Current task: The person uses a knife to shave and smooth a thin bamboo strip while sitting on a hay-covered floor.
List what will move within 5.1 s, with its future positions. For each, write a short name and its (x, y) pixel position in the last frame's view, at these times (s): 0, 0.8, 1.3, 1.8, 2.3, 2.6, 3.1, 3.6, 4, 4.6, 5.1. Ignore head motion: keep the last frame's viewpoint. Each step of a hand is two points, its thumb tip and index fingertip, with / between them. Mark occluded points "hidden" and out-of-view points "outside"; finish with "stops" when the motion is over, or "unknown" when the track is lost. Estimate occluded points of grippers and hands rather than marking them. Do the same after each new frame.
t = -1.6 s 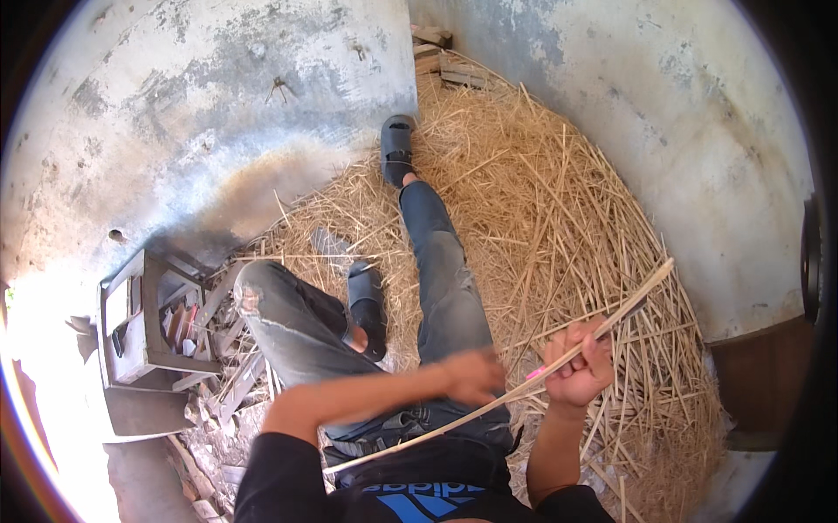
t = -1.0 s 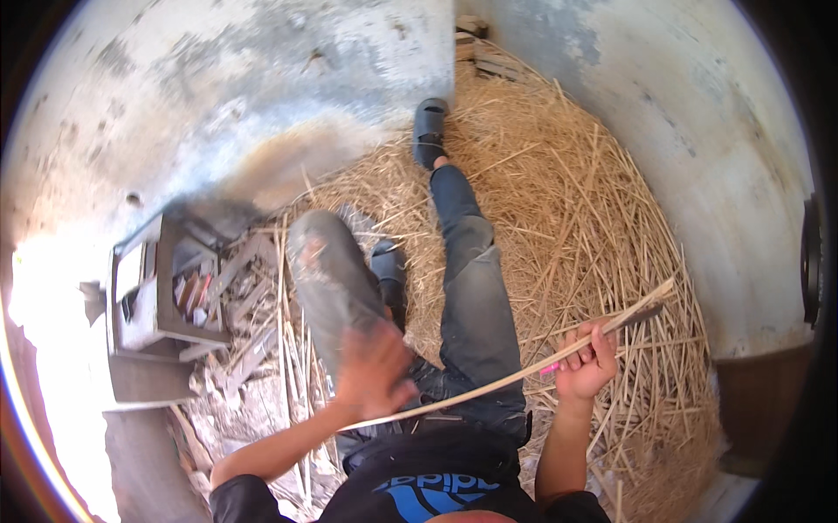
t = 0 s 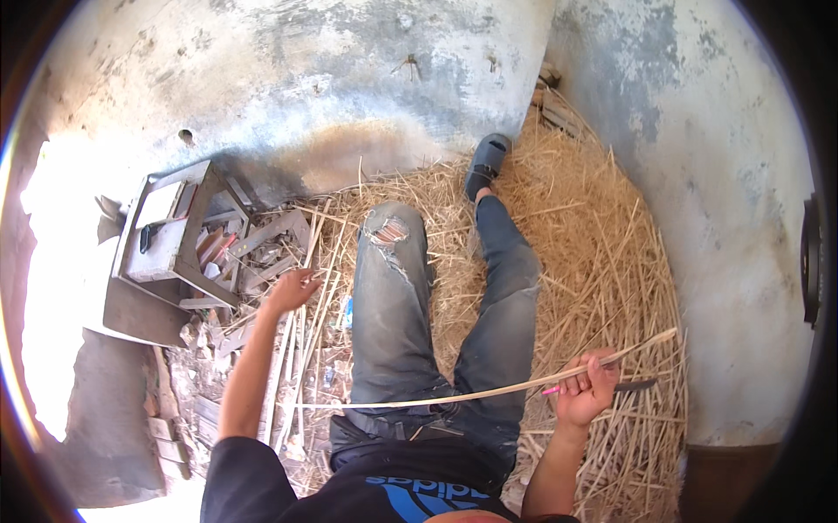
thin bamboo strip: (504, 390) (498, 391) (491, 376) (478, 361) (465, 336) (454, 325) (450, 338) (453, 336) (443, 340) (440, 349) (444, 368)
pink-handled knife: (600, 387) (571, 366) (566, 364) (550, 343) (524, 296) (506, 270) (519, 267) (509, 254) (485, 298) (484, 330) (534, 280)
left hand: (315, 285)/(307, 274) (344, 248)/(343, 243) (354, 294)/(339, 271) (467, 371)/(480, 352) (450, 350)/(477, 317) (446, 337)/(467, 304) (455, 345)/(464, 314) (454, 344)/(463, 314) (446, 344)/(458, 322) (439, 348)/(456, 325) (448, 369)/(460, 350)
right hand: (596, 357)/(588, 364) (564, 360)/(558, 365) (555, 356)/(550, 360) (536, 330)/(526, 335) (501, 288)/(486, 288) (497, 265)/(489, 274) (507, 256)/(502, 280) (505, 254)/(497, 273) (479, 281)/(477, 293) (487, 323)/(481, 345) (535, 280)/(519, 304)

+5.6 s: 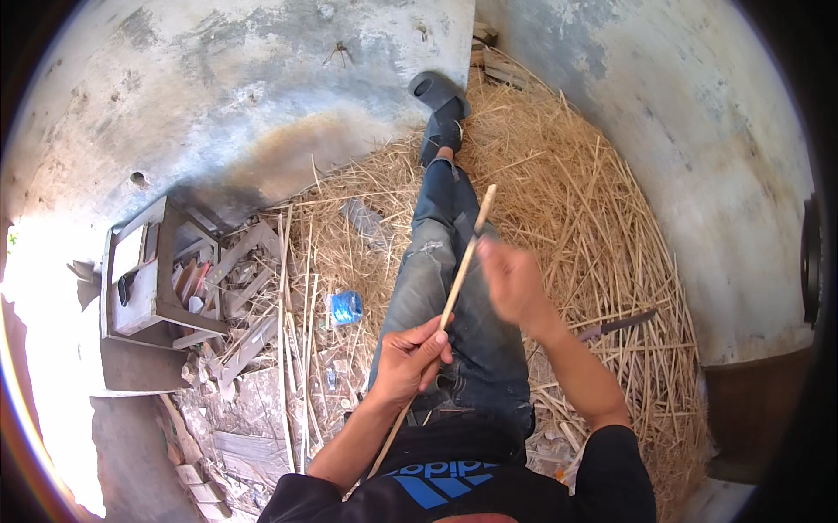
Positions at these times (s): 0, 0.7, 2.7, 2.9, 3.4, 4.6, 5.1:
thin bamboo strip: (441, 328) (470, 311) (502, 191) (519, 153) (483, 140) (466, 161) (469, 177)
pink-handled knife: (491, 251) (576, 130) (630, 19) outside outside (488, 178) (510, 141)
left hand: (439, 333)/(448, 316) (432, 359)/(455, 359) (431, 287)/(470, 261) (453, 272)/(478, 244) (456, 255)/(466, 211) (445, 259)/(469, 232) (414, 304)/(435, 280)
right hand: (482, 249)/(480, 263) (550, 142)/(538, 158) outside/(583, 22) outside outside (505, 153)/(503, 156) (470, 165)/(479, 175)

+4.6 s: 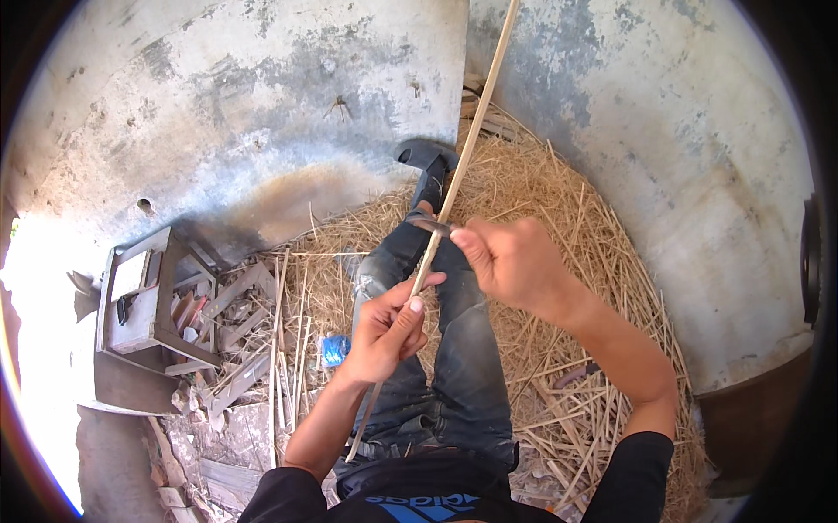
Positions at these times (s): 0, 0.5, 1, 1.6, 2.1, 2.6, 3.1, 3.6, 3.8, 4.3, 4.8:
thin bamboo strip: (443, 220) (446, 234) (448, 279) (395, 339) (398, 323) (405, 319) (417, 360) (408, 356) (404, 353) (405, 360) (415, 370)
pink-handled knife: (458, 235) (480, 202) (531, 186) (423, 296) (423, 330) (422, 325) (456, 253) (438, 319) (435, 301) (459, 247) (497, 221)
left hand: (422, 304)/(445, 282) (397, 344)/(416, 323) (371, 406)/(392, 392) (397, 355)/(403, 322) (386, 329)/(402, 291) (400, 326)/(404, 294) (413, 350)/(416, 325) (414, 348)/(419, 325) (409, 345)/(408, 318) (410, 355)/(413, 330) (422, 367)/(425, 341)
right hand: (471, 214)/(473, 215) (444, 224)/(454, 232) (497, 180)/(500, 196) (399, 304)/(406, 307) (409, 336)/(424, 335) (409, 330)/(436, 325) (441, 274)/(468, 278) (418, 324)/(448, 325) (417, 307)/(447, 307) (449, 248)/(467, 269) (471, 219)/(474, 222)

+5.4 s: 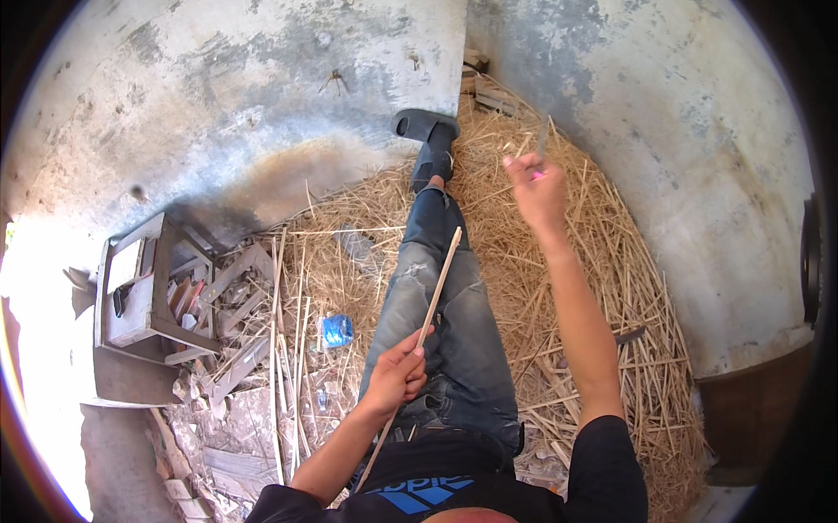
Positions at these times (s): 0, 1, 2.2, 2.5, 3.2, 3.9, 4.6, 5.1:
thin bamboo strip: (418, 350) (394, 336) (382, 332) (384, 330) (403, 340) (406, 343) (409, 334) (415, 334)
pink-handled knife: (538, 167) (422, 313) (495, 250) (491, 250) (448, 255) (459, 251) (481, 230) (507, 220)
left hand: (422, 350)/(430, 328) (399, 324)/(404, 323) (376, 335)/(393, 313) (375, 337)/(392, 314) (405, 349)/(408, 316) (404, 345)/(407, 315) (403, 345)/(409, 313) (406, 351)/(414, 317)
right hand: (503, 162)/(509, 173) (409, 318)/(436, 314) (500, 225)/(477, 270) (496, 229)/(471, 278) (447, 250)/(470, 260) (446, 248)/(460, 260) (452, 226)/(454, 233) (473, 215)/(474, 223)

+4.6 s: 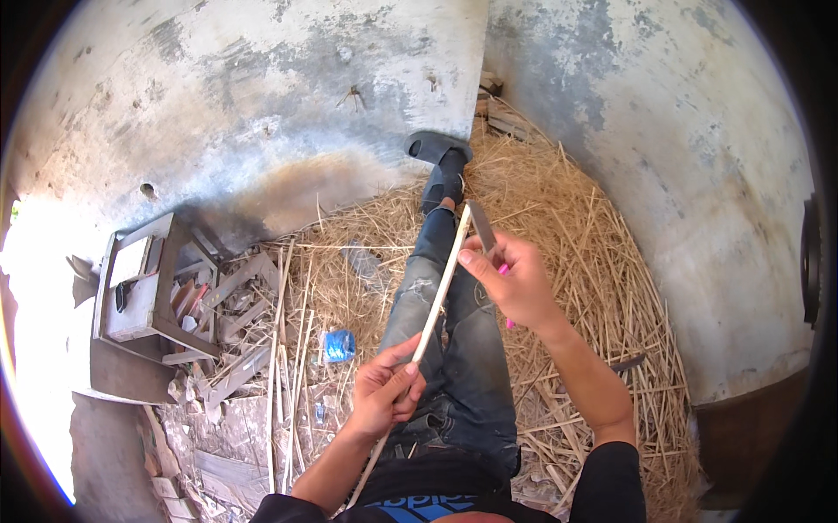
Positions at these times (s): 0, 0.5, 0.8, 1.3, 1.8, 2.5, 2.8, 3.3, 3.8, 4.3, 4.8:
thin bamboo strip: (418, 356) (424, 356) (425, 357) (424, 359) (418, 342) (408, 341) (433, 352) (465, 327) (463, 316) (450, 319) (441, 314)
pink-handled knife: (495, 259) (520, 250) (510, 253) (538, 239) (499, 280) (508, 294) (485, 298) (543, 237) (510, 271) (496, 253) (476, 248)
left hand: (411, 366)/(418, 335) (413, 372)/(423, 339) (415, 375)/(424, 342) (414, 377)/(425, 344) (412, 357)/(419, 320) (401, 348)/(408, 317) (420, 360)/(432, 331) (423, 388)/(447, 373) (429, 394)/(446, 370) (419, 386)/(440, 369) (412, 373)/(437, 361)
right hand: (468, 254)/(468, 260) (488, 244)/(488, 251) (479, 252)/(479, 256) (514, 237)/(515, 240) (466, 288)/(465, 276) (471, 312)/(472, 302) (452, 307)/(453, 293) (511, 225)/(502, 224) (506, 253)/(500, 261) (488, 253)/(496, 265) (474, 245)/(487, 261)

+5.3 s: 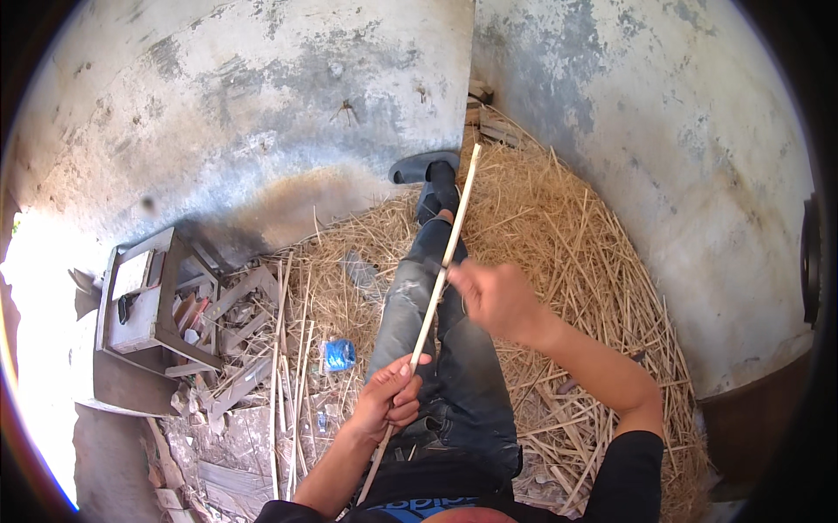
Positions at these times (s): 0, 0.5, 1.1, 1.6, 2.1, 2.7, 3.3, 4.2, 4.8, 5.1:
pink-handled knife: (463, 276) (478, 223) (432, 316) (451, 264) (445, 320) (444, 299) (445, 298) (520, 177) (459, 238) (460, 214)
left hand: (403, 366)/(427, 357) (398, 368)/(422, 364) (398, 359)/(415, 362) (398, 358)/(413, 362) (406, 358)/(417, 367) (401, 361)/(410, 370) (403, 370)/(413, 379) (401, 379)/(413, 392) (394, 368)/(407, 380) (393, 368)/(403, 379)
right hand: (454, 273)/(469, 286) (461, 242)/(471, 259) (424, 304)/(441, 312) (444, 276)/(450, 283) (442, 298)/(466, 303) (437, 286)/(461, 293) (439, 286)/(455, 291) (519, 171)/(509, 175) (466, 250)/(444, 222) (459, 240)/(435, 212)

